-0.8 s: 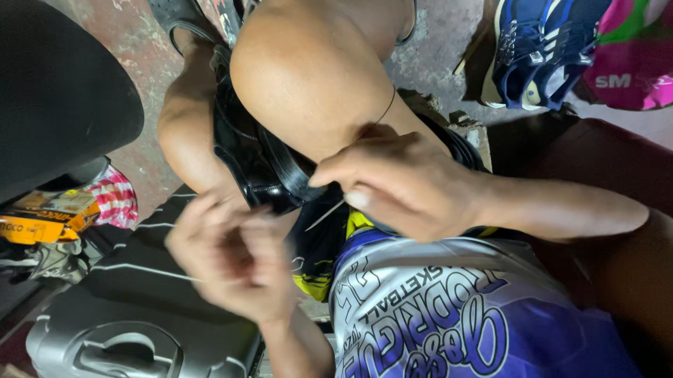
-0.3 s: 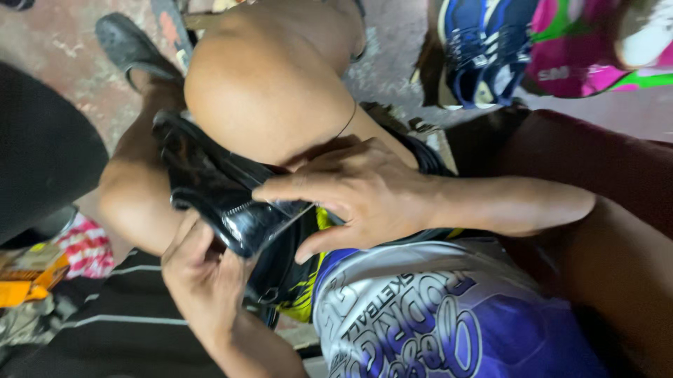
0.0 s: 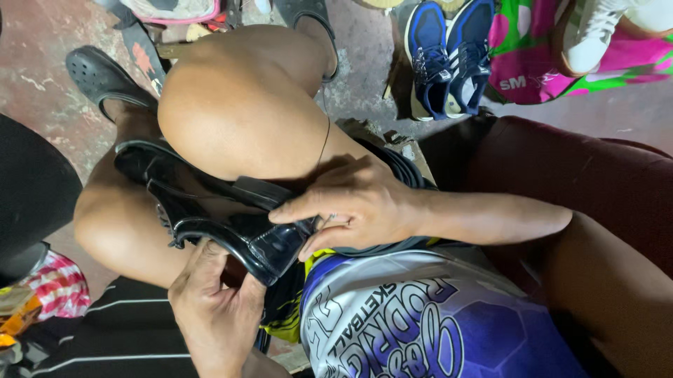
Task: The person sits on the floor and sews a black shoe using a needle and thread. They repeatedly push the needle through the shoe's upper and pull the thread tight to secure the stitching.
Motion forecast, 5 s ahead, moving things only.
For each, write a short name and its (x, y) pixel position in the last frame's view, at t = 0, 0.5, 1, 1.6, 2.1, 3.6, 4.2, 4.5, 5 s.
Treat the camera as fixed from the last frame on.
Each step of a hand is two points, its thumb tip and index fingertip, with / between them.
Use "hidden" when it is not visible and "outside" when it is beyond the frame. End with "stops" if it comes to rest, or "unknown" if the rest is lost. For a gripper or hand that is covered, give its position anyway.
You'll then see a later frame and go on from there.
black leather shoe: (216, 210) (215, 194) (208, 197) (214, 186) (222, 177) (223, 182) (223, 186) (233, 183) (241, 185)
sewing awl with wooden handle: (328, 218) (340, 210) (320, 210) (331, 201) (348, 192) (373, 168) (310, 205) (311, 206) (306, 213)
black thread: (326, 139) (225, 271) (155, 297) (161, 278) (179, 266) (187, 273) (182, 270) (194, 268) (201, 264)
left hand: (259, 250)/(239, 232) (252, 246)/(244, 259) (171, 277)/(171, 275) (261, 224)/(258, 233) (261, 225)/(253, 229) (268, 218)/(269, 225) (271, 219)/(268, 219) (280, 222)/(277, 216) (283, 229)/(278, 222)
right hand: (304, 259)/(274, 214) (309, 246)/(288, 207) (297, 247)/(272, 211) (330, 241)/(286, 155) (328, 212)/(337, 194) (348, 160)/(335, 160) (333, 205)/(299, 202) (331, 203)/(311, 205) (316, 216)/(320, 207)

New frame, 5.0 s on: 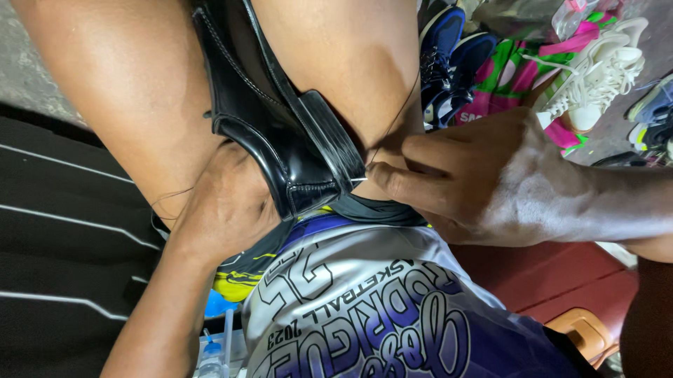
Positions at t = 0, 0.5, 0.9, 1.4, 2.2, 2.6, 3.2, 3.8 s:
black leather shoe: (268, 105) (271, 113) (271, 115) (287, 115) (289, 110) (274, 108) (281, 102) (269, 96)
sewing awl with wooden handle: (376, 178) (365, 178) (357, 182) (406, 157) (413, 150) (384, 167) (389, 168) (384, 149)
black thread: (170, 194) (168, 192) (167, 195) (197, 192) (218, 193) (162, 213) (172, 196) (163, 201)
left hand: (303, 185)/(301, 174) (293, 179)/(292, 167) (296, 179)/(290, 166) (147, 234)/(159, 248) (202, 228)/(231, 227) (296, 184)/(304, 176) (286, 192)/(277, 201) (294, 181)/(283, 193)
right hand: (392, 187)/(401, 179) (386, 182)/(379, 172) (362, 184)/(388, 176) (377, 162)/(391, 159) (384, 159)/(400, 155) (383, 177)/(391, 166) (401, 172)/(405, 158) (360, 177)/(402, 141)

